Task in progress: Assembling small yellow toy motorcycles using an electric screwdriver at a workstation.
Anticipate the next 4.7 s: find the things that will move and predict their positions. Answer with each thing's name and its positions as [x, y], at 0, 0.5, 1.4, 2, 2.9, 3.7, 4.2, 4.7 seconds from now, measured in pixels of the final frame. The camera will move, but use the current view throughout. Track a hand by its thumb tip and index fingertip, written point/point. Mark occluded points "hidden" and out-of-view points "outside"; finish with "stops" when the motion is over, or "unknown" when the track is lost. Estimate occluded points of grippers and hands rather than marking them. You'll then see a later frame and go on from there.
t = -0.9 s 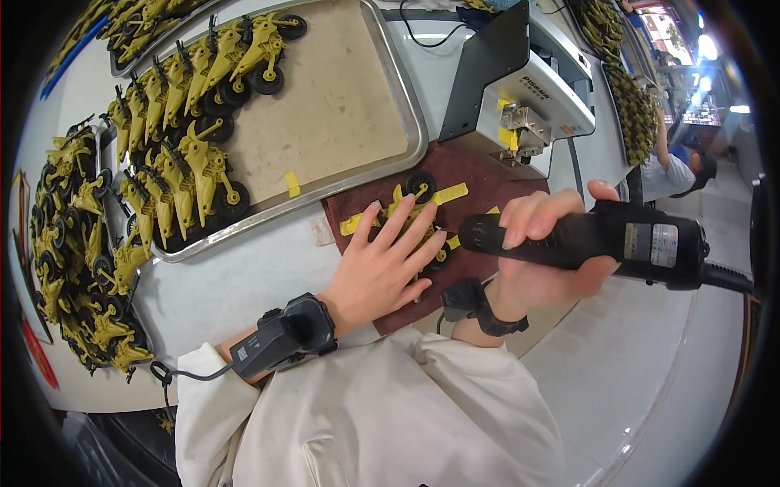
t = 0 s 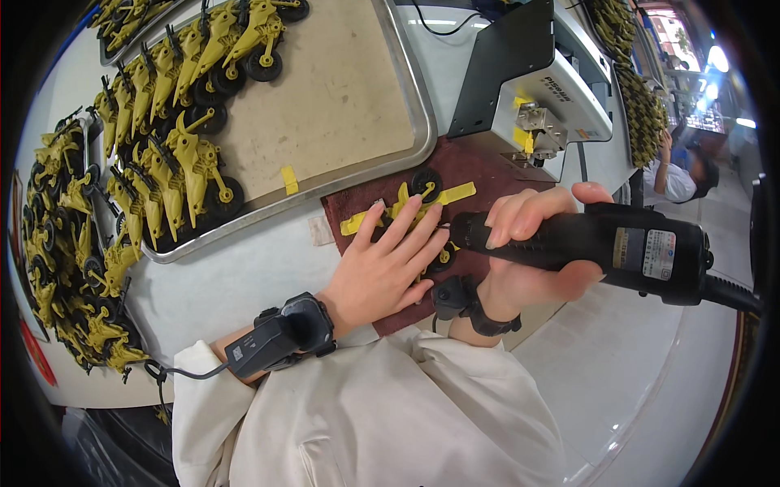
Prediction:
black electric screwdriver: [583, 246] [639, 245] [557, 248] [650, 195] [570, 178] [648, 279] [620, 264] [576, 312]
right hand: [603, 292]/[583, 169] [667, 284]/[656, 182] [550, 308]/[532, 174] [696, 209]/[662, 150] [537, 206]/[548, 123] [686, 313]/[685, 220] [649, 281]/[624, 194] [594, 357]/[596, 252]

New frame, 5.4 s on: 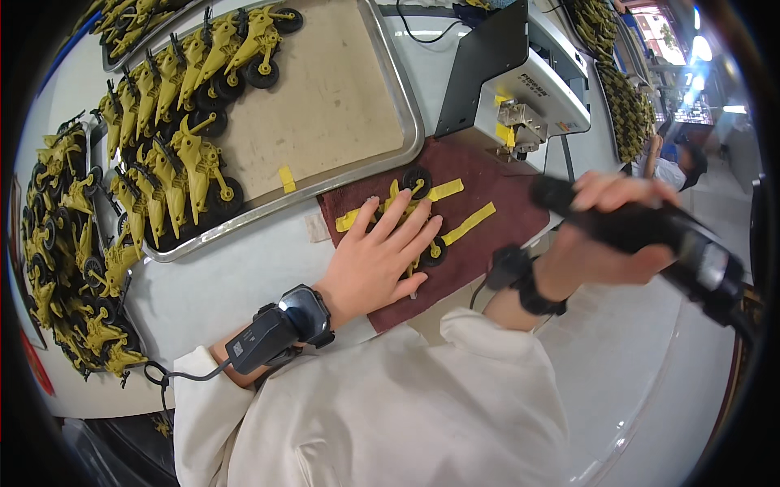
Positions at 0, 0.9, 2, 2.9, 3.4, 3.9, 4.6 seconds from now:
black electric screwdriver: [640, 236] [545, 317] [565, 275] [601, 299] [618, 259] [625, 212] [558, 227]
yellow toy motorcycle: [258, 40] [258, 40] [258, 40] [258, 40] [325, 34] [415, 220] [410, 217]
left hand: [422, 276]/[438, 221] [417, 274]/[435, 219] [415, 275]/[429, 230] [247, 147]/[258, 60] [298, 93]/[331, 13] [420, 274]/[428, 202] [416, 275]/[432, 229]
right hand: [667, 274]/[653, 172] [546, 389]/[565, 261] [620, 325]/[612, 231] [636, 324]/[627, 257] [643, 295]/[636, 205] [657, 229]/[626, 154] [561, 254]/[540, 170]

